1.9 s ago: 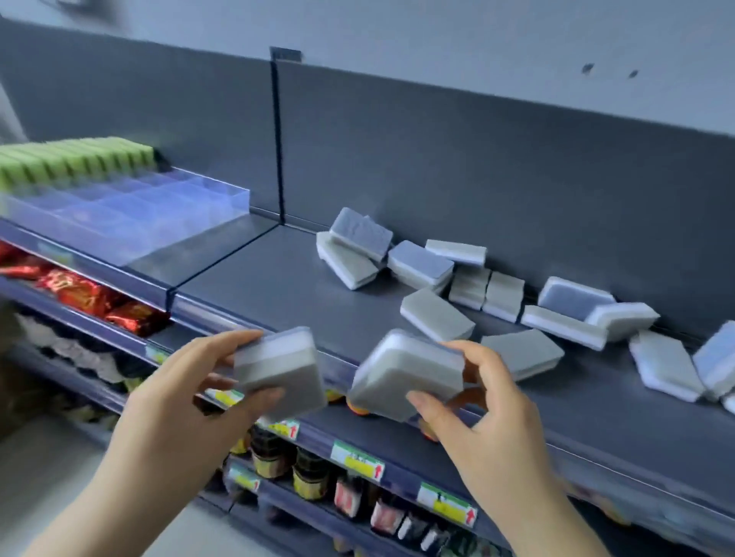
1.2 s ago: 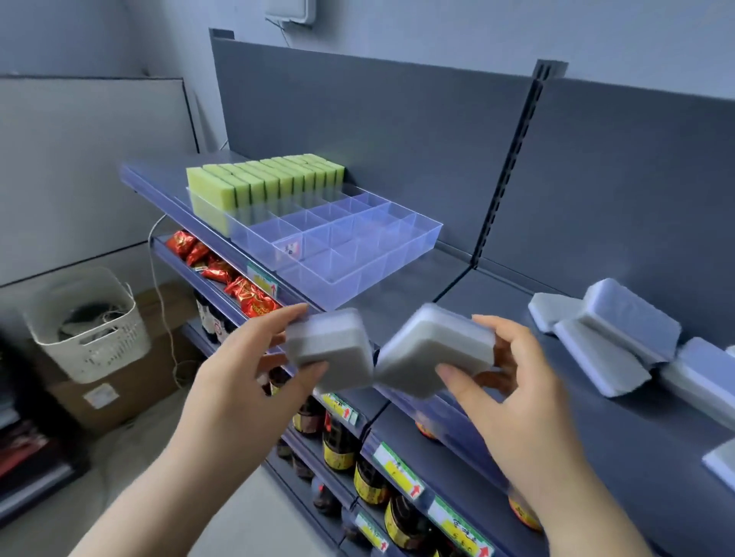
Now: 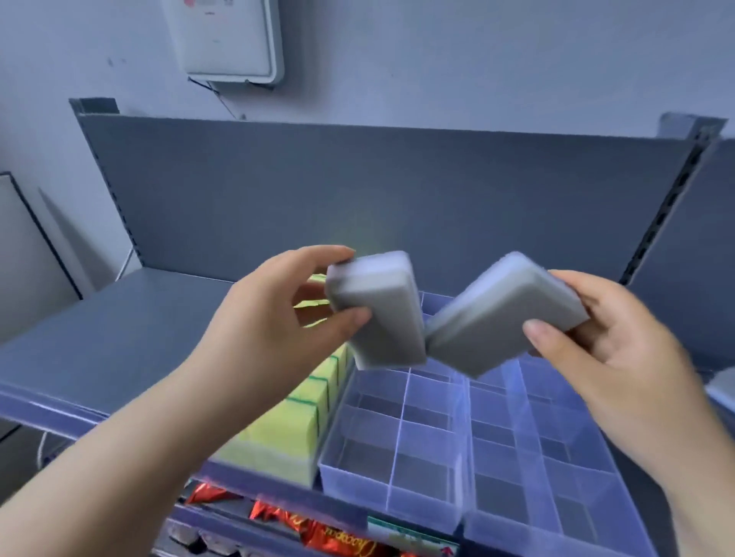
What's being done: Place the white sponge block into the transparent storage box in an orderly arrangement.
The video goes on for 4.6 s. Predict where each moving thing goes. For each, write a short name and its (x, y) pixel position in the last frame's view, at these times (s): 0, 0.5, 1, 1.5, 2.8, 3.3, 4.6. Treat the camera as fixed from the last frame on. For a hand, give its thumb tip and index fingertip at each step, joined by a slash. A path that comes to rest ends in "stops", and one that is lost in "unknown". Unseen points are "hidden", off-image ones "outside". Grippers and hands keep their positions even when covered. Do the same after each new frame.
white sponge block: (379, 310) (394, 276) (402, 257) (393, 250) (403, 288) (404, 289) hidden
white sponge block: (503, 315) (480, 283) (485, 273) (456, 258) (445, 291) (444, 295) hidden
left hand: (364, 317)/(365, 262) (391, 270)/(392, 235) (396, 253)/(393, 222) (384, 247)/(383, 221) (402, 274)/(405, 265) (401, 275)/(403, 269) (472, 286)/(488, 278)
right hand: (531, 329)/(535, 278) (501, 292)/(513, 239) (506, 273)/(518, 233) (475, 255)/(481, 223) (455, 288)/(458, 267) (454, 293)/(456, 274) (495, 306)/(502, 278)

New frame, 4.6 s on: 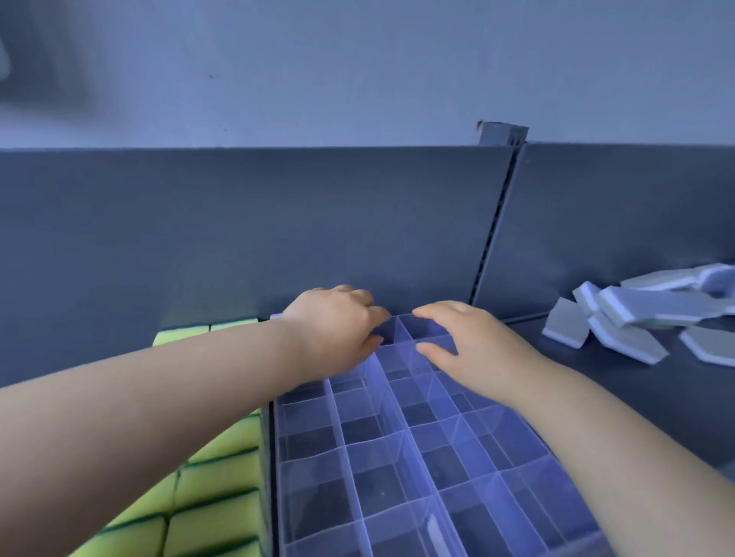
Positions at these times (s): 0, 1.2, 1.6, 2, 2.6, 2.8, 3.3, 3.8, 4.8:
white sponge block: hidden (733, 306) (733, 306) (733, 306) outside outside outside outside outside
left hand: (387, 322)/(394, 304) outside outside outside outside outside outside outside outside
right hand: (416, 336)/(409, 302) outside outside outside outside outside outside outside outside

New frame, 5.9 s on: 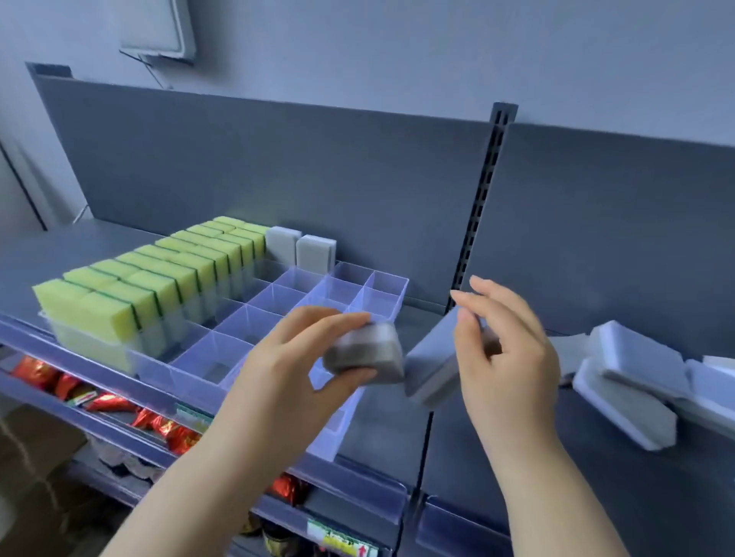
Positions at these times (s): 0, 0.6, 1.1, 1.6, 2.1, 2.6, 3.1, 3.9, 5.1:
white sponge block: (365, 351) (274, 261) (239, 214) (249, 241) (261, 255) (266, 260) (264, 259) hidden hidden
white sponge block: (442, 358) (362, 276) (304, 235) (283, 248) (288, 261) (295, 266) (297, 268) (304, 268) (304, 268)
left hand: (367, 371)/(366, 319) (274, 264)/(276, 229) (237, 204)/(249, 178) (254, 232)/(269, 215) (265, 250)/(278, 240) (268, 249)/(278, 244) (265, 250)/(277, 242) (277, 237)/(295, 233) outside
right hand: (469, 310)/(450, 297) (376, 289)/(385, 252) (313, 220)/(322, 192) (291, 240)/(295, 218) (284, 254)/(293, 235) (291, 255)/(299, 243) (293, 256)/(300, 244) (285, 253)/(298, 233) outside

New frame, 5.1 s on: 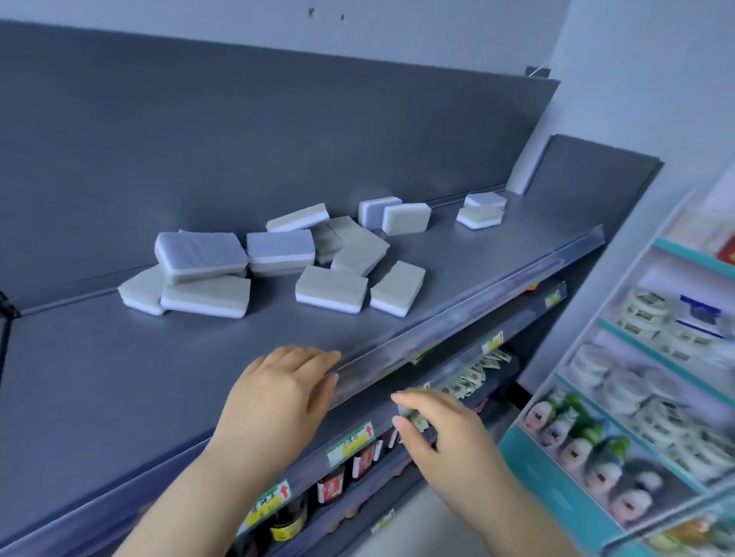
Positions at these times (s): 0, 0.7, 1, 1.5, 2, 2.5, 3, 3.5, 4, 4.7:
white sponge block: (331, 289) (331, 289) (358, 294) (389, 273) (405, 249) (419, 245) (348, 300) outside hidden hidden
white sponge block: (397, 288) (397, 288) (416, 277) (433, 259) (443, 240) (444, 240) (386, 274) outside outside hidden
left hand: (330, 378)/(334, 368) (348, 326)/(355, 290) (383, 319)/(363, 279) (416, 273)/(380, 249) (423, 235)/(383, 217) (429, 246)/(418, 215) (371, 299)/(342, 278) outside unknown
right hand: (396, 413)/(384, 387) (398, 285)/(382, 261) (416, 276)/(393, 246) (431, 258)/(430, 239) (436, 247)/(444, 207) (445, 248)/(443, 215) (394, 289)/(383, 251) outside outside unknown

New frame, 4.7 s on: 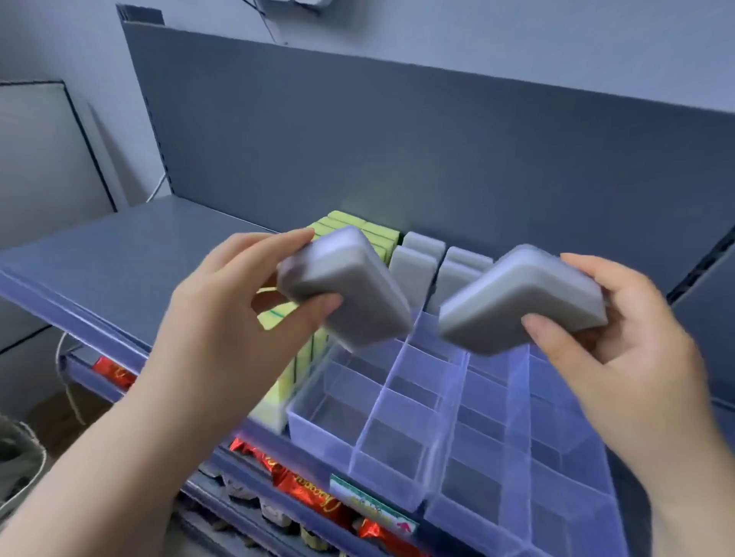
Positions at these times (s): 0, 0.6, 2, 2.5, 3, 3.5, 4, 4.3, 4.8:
white sponge block: (346, 288) (375, 252) (387, 299) stops
white sponge block: (519, 301) (469, 285) (443, 324) stops
left hand: (335, 301)/(321, 236) (374, 252)/(394, 214) (396, 301)/(415, 271) (397, 301)/(415, 272) (399, 291)/(425, 255) (403, 286)/(426, 254) stops
right hand: (524, 323)/(557, 264) (475, 295)/(494, 247) (445, 314)/(452, 286) (442, 319)/(452, 290) (441, 319)/(454, 277) (459, 311)/(457, 279) (454, 318)/(449, 285) (449, 316)/(448, 278) (450, 319)/(449, 277)

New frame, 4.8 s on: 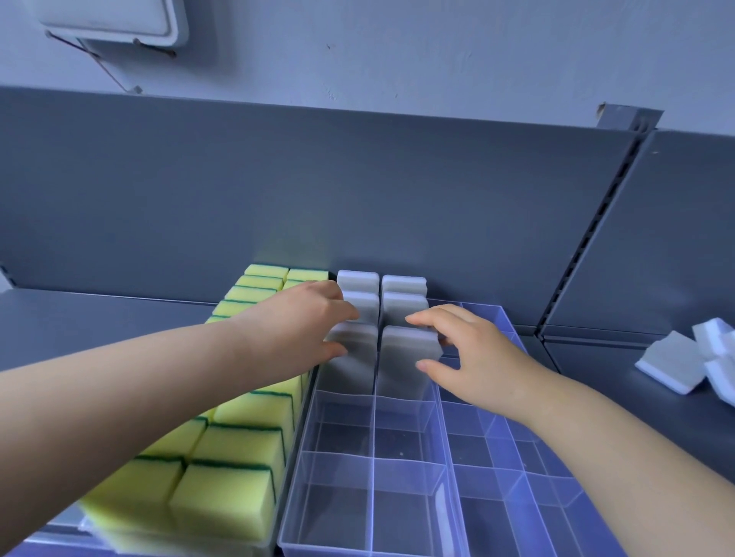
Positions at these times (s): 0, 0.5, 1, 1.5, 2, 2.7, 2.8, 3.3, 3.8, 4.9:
left hand: (355, 337)/(370, 299) (361, 332)/(376, 298) (330, 396)/(352, 366) outside/(487, 531) outside outside outside outside outside outside
right hand: (415, 359)/(400, 316) (409, 351)/(397, 308) (365, 414)/(363, 336) outside outside outside outside outside outside outside

